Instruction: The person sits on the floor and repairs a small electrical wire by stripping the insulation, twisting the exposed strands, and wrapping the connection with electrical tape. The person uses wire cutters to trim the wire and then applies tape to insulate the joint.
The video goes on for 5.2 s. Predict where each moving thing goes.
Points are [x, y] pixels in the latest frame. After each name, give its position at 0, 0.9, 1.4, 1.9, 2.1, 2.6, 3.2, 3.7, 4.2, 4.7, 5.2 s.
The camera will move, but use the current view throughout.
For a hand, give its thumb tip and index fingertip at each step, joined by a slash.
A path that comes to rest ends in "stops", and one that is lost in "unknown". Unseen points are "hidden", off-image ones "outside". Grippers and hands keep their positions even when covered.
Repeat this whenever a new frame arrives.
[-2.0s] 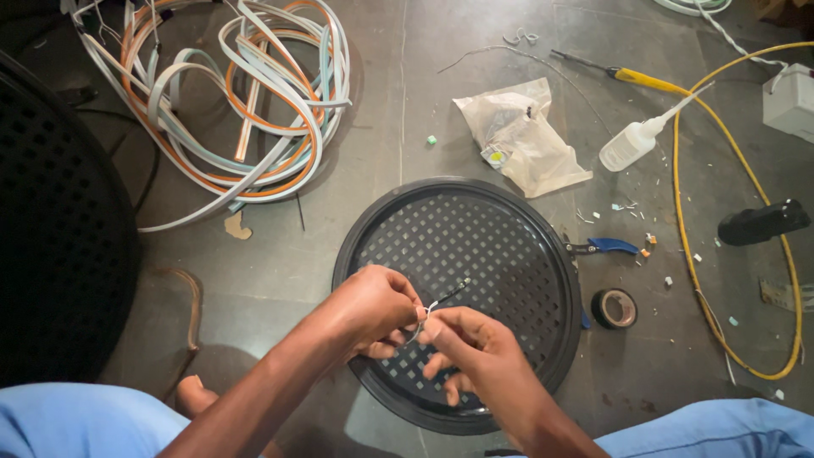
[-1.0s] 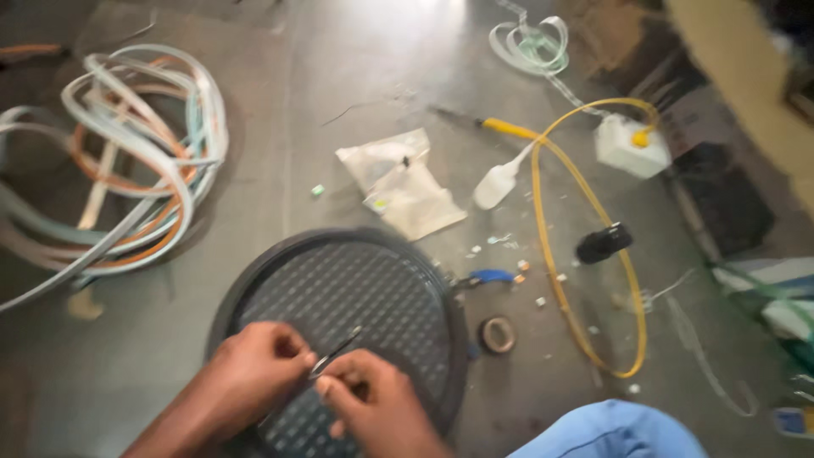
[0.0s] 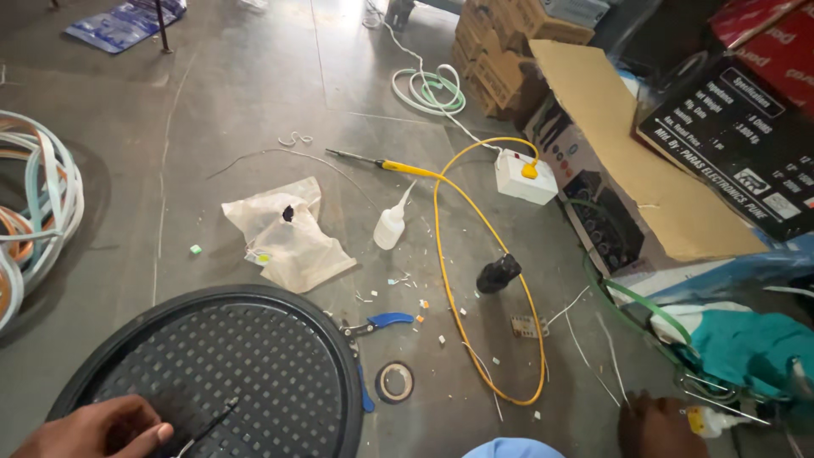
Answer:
blue-handled wire cutters: [365, 333] [365, 333] [365, 333] [365, 333] [365, 333] [359, 325] [386, 304] [385, 316] outside outside outside
thin white wire piece: [612, 354] [207, 425] [146, 438] [178, 421] [203, 410] [193, 396] [184, 401] [171, 401] [161, 404] [220, 379] [190, 381]
short black cable with white leads: [209, 427] outside stops
black electrical tape roll: [394, 382] [394, 382] [406, 373] [421, 362] [419, 398] stops
left hand: [166, 431]/[145, 439] [187, 446]/[222, 443] outside outside/[173, 430] outside/[189, 435] outside/[175, 424] outside/[173, 435] outside/[164, 427] outside/[133, 431] outside outside
right hand: [625, 409]/[631, 404] outside [341, 432]/[357, 413] [401, 385]/[397, 338] [361, 402]/[365, 374] [381, 389]/[374, 351] [395, 349]/[409, 325] [369, 346]/[372, 317] outside outside outside

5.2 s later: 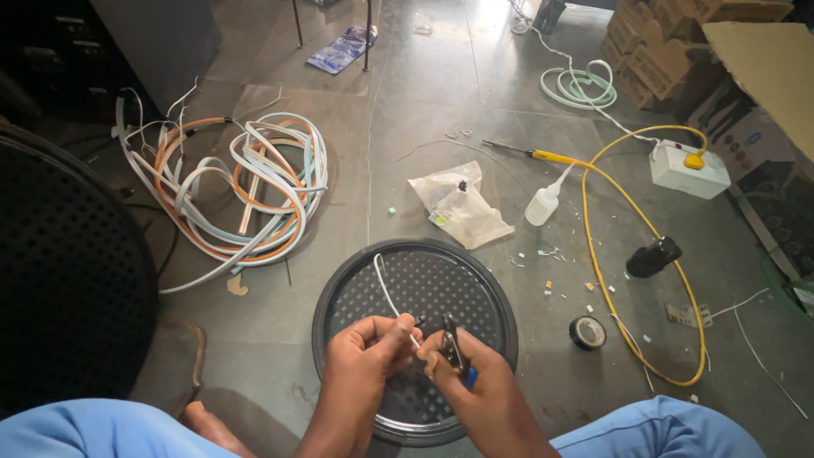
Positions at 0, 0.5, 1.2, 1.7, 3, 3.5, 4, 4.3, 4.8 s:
blue-handled wire cutters: [455, 354] [435, 372] [431, 369] [433, 368] [462, 357] [465, 363] [470, 369] [489, 359] [483, 355]
thin white wire piece: [393, 304] [390, 304] [389, 304] [393, 306] [403, 315] [415, 311] [405, 341] [429, 338] [413, 350]
left hand: [404, 318]/[414, 339] [397, 314]/[409, 332] [400, 313]/[410, 330] [404, 317]/[413, 332] [409, 320]/[420, 353] [394, 320]/[404, 319] [411, 323]/[413, 326] [439, 348]/[442, 340] [432, 337]/[428, 338]
right hand: [429, 360]/[427, 360] [422, 381]/[429, 370] [421, 376]/[427, 367] [420, 375]/[427, 366] [442, 349]/[442, 341] [444, 359]/[447, 353] [448, 369]/[450, 358] [466, 354]/[468, 343] [463, 344]/[467, 334]

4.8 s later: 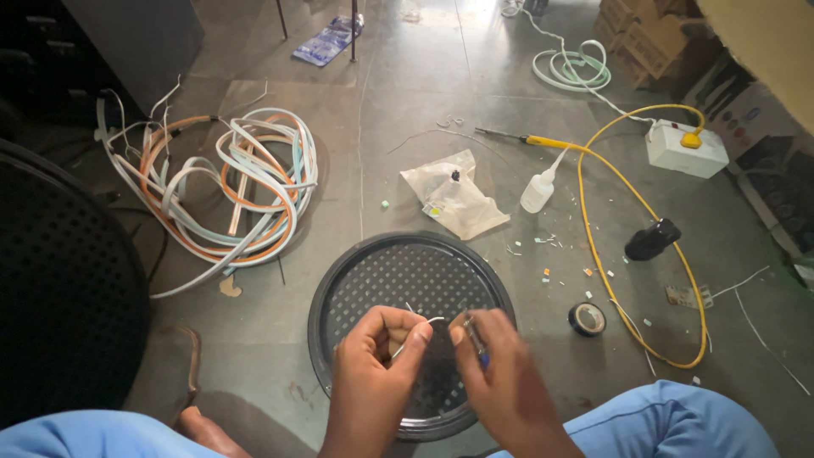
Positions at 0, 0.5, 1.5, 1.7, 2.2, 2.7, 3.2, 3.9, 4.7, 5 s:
blue-handled wire cutters: [477, 343] [459, 353] [598, 314] [575, 324] [489, 361] [486, 364] [482, 366] [484, 368] [551, 319] [520, 332]
thin white wire piece: [407, 341] [414, 341] [431, 333] [431, 339] [427, 348] [433, 350] [431, 352] [432, 353] [429, 326] [330, 295]
left hand: [425, 327]/[422, 329] [433, 329]/[432, 331] [442, 326]/[437, 338] [441, 334]/[440, 335] [448, 345]/[447, 342] [450, 351]/[451, 347] [454, 347]/[449, 346] [453, 351]/[449, 346] [433, 324]/[434, 328] [330, 295]/[332, 292]
right hand: [457, 333]/[462, 323] [446, 350]/[450, 341] [577, 322]/[571, 316] [557, 320]/[552, 316] [470, 361]/[467, 345] [467, 362]/[468, 348] [467, 364]/[469, 358] [467, 362]/[470, 355] [546, 331]/[555, 313] [508, 336]/[527, 308]

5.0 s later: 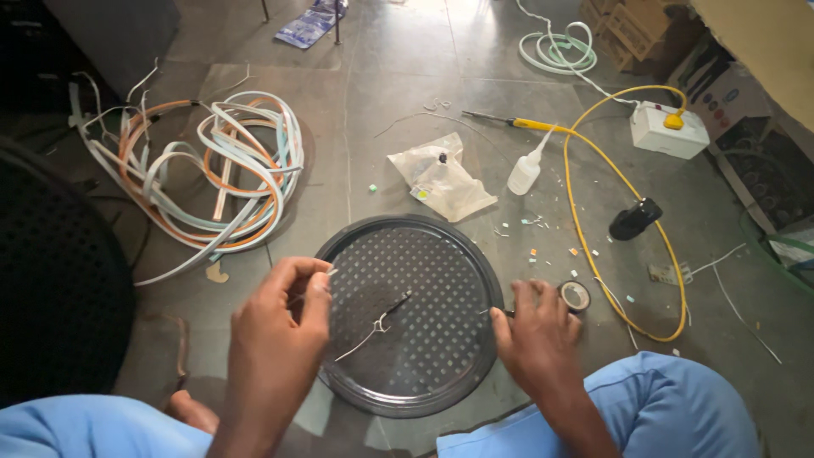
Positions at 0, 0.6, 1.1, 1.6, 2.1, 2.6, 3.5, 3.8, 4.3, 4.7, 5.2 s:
blue-handled wire cutters: [509, 313] [521, 332] stops
thin white wire piece: [320, 276] [352, 310] [356, 356] [355, 310] [344, 313] [351, 322] [265, 432] [265, 426] [268, 419] [268, 414] [268, 405]
short black cable with white leads: [396, 305] [396, 305] [396, 305] [396, 305] [378, 308] [388, 306] [385, 308] stops
left hand: [320, 276]/[323, 273] [350, 311]/[353, 307] [373, 315]/[376, 324] [344, 305]/[350, 311] [332, 301]/[333, 310] [355, 320]/[358, 314] [375, 328]/[370, 335] [380, 333]/[373, 338] [378, 336]/[376, 338] [382, 342]/[378, 340] [374, 339]/[377, 337]
right hand: [497, 317]/[516, 289] [405, 304]/[394, 297] [397, 316]/[388, 319] [413, 308]/[406, 297] [375, 337]/[376, 315] [383, 339]/[390, 336] [386, 344]/[386, 330] [390, 338]/[391, 334] [396, 338]/[396, 337] stops

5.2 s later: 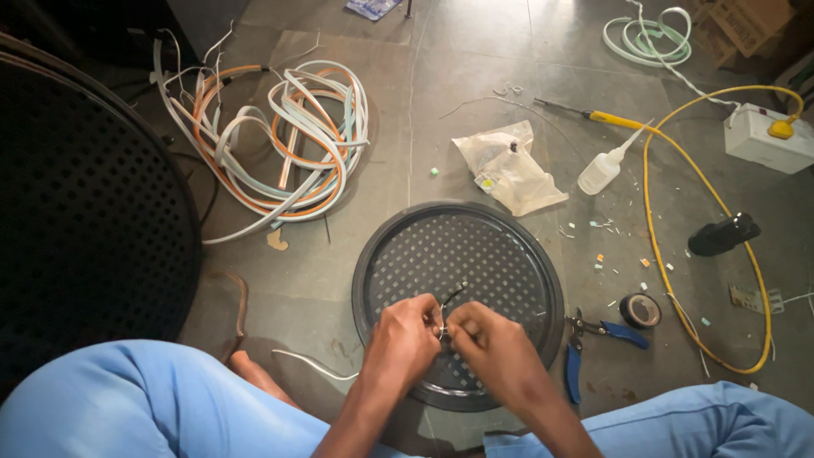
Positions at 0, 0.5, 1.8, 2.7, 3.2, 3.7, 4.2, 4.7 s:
right hand: [454, 328]/[452, 328] [446, 339]/[446, 327] [468, 338]/[469, 328] [451, 337]/[452, 320] [451, 340]/[455, 322] [454, 329]/[462, 327] [456, 319]/[456, 291] [460, 344]/[458, 329]

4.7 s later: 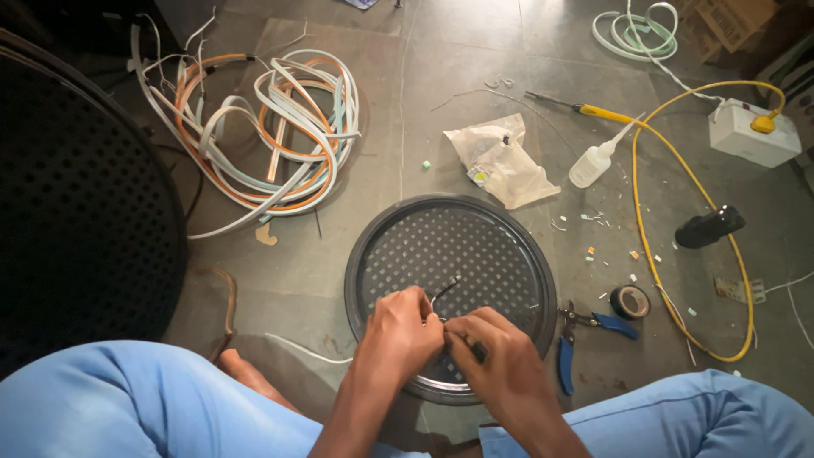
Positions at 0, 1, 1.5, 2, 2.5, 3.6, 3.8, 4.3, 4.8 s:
thin white wire piece: [318, 356] [321, 396] [320, 391] stops
right hand: [453, 338]/[451, 323] [442, 328]/[436, 314] [443, 319]/[441, 317] [443, 313]/[443, 318] [446, 315]/[435, 326] [454, 319]/[449, 321] [446, 334]/[448, 313] [448, 322]/[454, 315] [447, 319]/[448, 330]

